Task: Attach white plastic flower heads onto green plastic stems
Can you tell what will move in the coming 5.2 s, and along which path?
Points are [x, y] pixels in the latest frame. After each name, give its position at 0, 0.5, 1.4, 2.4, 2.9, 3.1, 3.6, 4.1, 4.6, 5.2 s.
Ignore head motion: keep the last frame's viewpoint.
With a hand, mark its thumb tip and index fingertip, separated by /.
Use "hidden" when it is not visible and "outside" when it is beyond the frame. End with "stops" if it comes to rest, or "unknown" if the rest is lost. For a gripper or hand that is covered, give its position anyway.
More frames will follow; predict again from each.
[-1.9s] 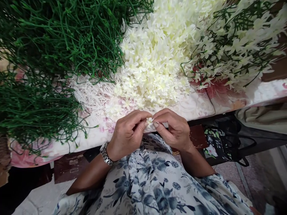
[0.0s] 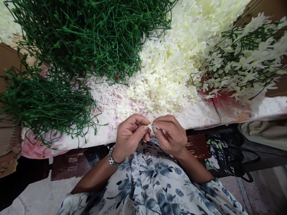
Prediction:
white plastic flower head: [150, 127] [148, 129] [133, 132] [130, 135] [143, 134] [144, 133] [142, 135] [114, 152] [122, 149] [126, 144]
green plastic stem: hidden hidden hidden [43, 135] [114, 133] [119, 130] [111, 127] [103, 150] [118, 146] [123, 144]
left hand: [149, 126]/[148, 124] [144, 129]/[148, 126] [91, 140]/[90, 128] [45, 132]/[28, 133] [107, 141]/[112, 134] [121, 137]/[118, 129] [115, 136]/[118, 134] [103, 154]/[105, 153] [117, 147]/[120, 148] [122, 143]/[124, 146]
right hand: [154, 129]/[152, 126] [150, 131]/[147, 128] [137, 131]/[132, 131] [133, 133]/[129, 135] [145, 133]/[144, 134] [145, 133]/[144, 133] [145, 134]/[142, 135] [120, 149]/[113, 150] [128, 149]/[124, 150] [133, 147]/[130, 147]

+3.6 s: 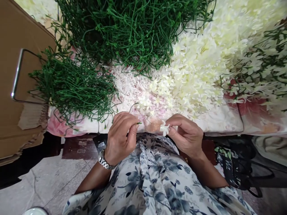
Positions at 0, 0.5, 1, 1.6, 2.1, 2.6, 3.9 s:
white plastic flower head: [165, 128] [142, 139] [147, 138] [148, 135] [148, 133] [150, 134] [152, 132]
green plastic stem: [135, 116] [130, 136] [142, 135] [145, 135] [144, 133] [147, 134] [148, 133]
left hand: [137, 126]/[141, 124] [129, 140]/[132, 139] [140, 136]/[143, 137] [145, 133]/[145, 137] [145, 132]/[144, 137] [147, 133]/[146, 139] [147, 134]/[151, 136]
right hand: [167, 128]/[165, 128] [147, 137]/[142, 137] [153, 139]/[148, 140] [155, 138]/[152, 138] [154, 136]/[151, 135] [155, 137]/[151, 136] [157, 135]/[153, 133]

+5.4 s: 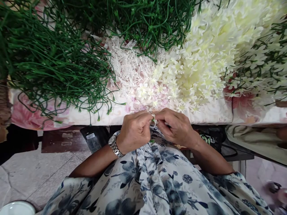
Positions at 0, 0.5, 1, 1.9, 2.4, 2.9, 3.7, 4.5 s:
white plastic flower head: [154, 119] [154, 118] [156, 118] [154, 118] [157, 117] [161, 119] stops
green plastic stem: [151, 123] [151, 123] [153, 120] [150, 121] [154, 118] [157, 120] [157, 121] [156, 120]
left hand: [148, 120]/[152, 124] [148, 120]/[152, 123] [150, 121]/[156, 121] [148, 118]/[152, 122] [152, 119]/[154, 124] [154, 120]/[156, 126] [154, 122]/[156, 128] [156, 121]/[159, 124]
right hand: [159, 121]/[155, 122] [158, 119]/[154, 119] [161, 121]/[159, 121] [160, 119]/[154, 120] [164, 119]/[159, 119] [167, 121]/[163, 121] [166, 122]/[161, 121] [165, 123]/[161, 120]

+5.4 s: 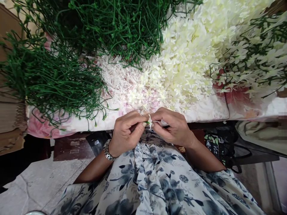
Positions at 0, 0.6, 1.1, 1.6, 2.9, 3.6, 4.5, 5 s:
white plastic flower head: [150, 122] [153, 119] [160, 114] [157, 113] [149, 107] [128, 118] [132, 114] [132, 119]
green plastic stem: [147, 123] [150, 121] [156, 115] [154, 114] [151, 120] [137, 123] [141, 114] [141, 118]
left hand: [145, 124]/[150, 123] [148, 121]/[153, 121] [155, 114]/[158, 116] [154, 113]/[156, 114] [149, 108]/[147, 107] [141, 123]/[139, 121] [141, 115]/[142, 113] [143, 119]/[145, 117]
right hand: [154, 123]/[150, 123] [157, 121]/[154, 122] [165, 115]/[163, 117] [162, 115]/[159, 116] [164, 125]/[162, 116] [146, 127]/[141, 121] [150, 118]/[148, 118] [157, 120]/[153, 121]

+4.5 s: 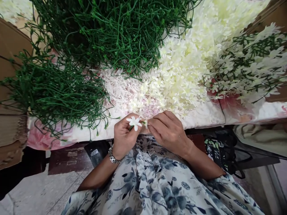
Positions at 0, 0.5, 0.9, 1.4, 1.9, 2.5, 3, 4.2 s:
white plastic flower head: [135, 122] [135, 128] [140, 134] [143, 129] [144, 129] [145, 129] [145, 129] [147, 128]
green plastic stem: [143, 122] [144, 126] [147, 130] [138, 131] [139, 131] [140, 132] stops
white plastic flower head: hidden [155, 127] [151, 127] [149, 127] [151, 126] [151, 127] [151, 127] [151, 125]
left hand: [144, 123]/[144, 122] [145, 128]/[147, 125] [146, 131]/[151, 128] [142, 130]/[150, 128] [142, 130]/[149, 130] [143, 131]/[149, 131] stops
right hand: [152, 125]/[150, 126] [159, 128]/[155, 129] [157, 130]/[153, 131] [155, 128]/[151, 129] [156, 129]/[151, 129] [157, 131]/[151, 130] [156, 130]/[152, 130] [154, 127]/[155, 131]

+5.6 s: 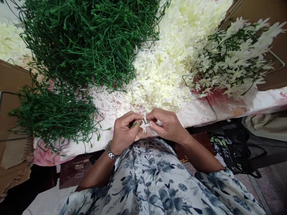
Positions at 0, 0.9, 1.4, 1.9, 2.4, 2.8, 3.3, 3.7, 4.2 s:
green plastic stem: [135, 125] [136, 124] [137, 125] [128, 121] [127, 124] [128, 124] [133, 123] [133, 126] [127, 131]
white plastic flower head: [145, 118] [143, 118] [143, 118] [142, 115] [138, 125] [141, 124] [142, 124] [143, 122] [139, 134]
left hand: [138, 121]/[145, 121] [139, 120]/[143, 121] [137, 121]/[142, 123] [137, 118]/[138, 120] [137, 125]/[136, 127] [140, 126]/[138, 128] [140, 127]/[141, 127] [141, 125]/[142, 125] [126, 132]/[131, 128]
right hand: [150, 120]/[147, 123] [148, 118]/[145, 121] [148, 119]/[145, 121] [149, 119]/[145, 114] [143, 128]/[142, 128] [145, 125]/[143, 127] [146, 125]/[142, 126] [149, 124]/[144, 124] [146, 137]/[143, 136]

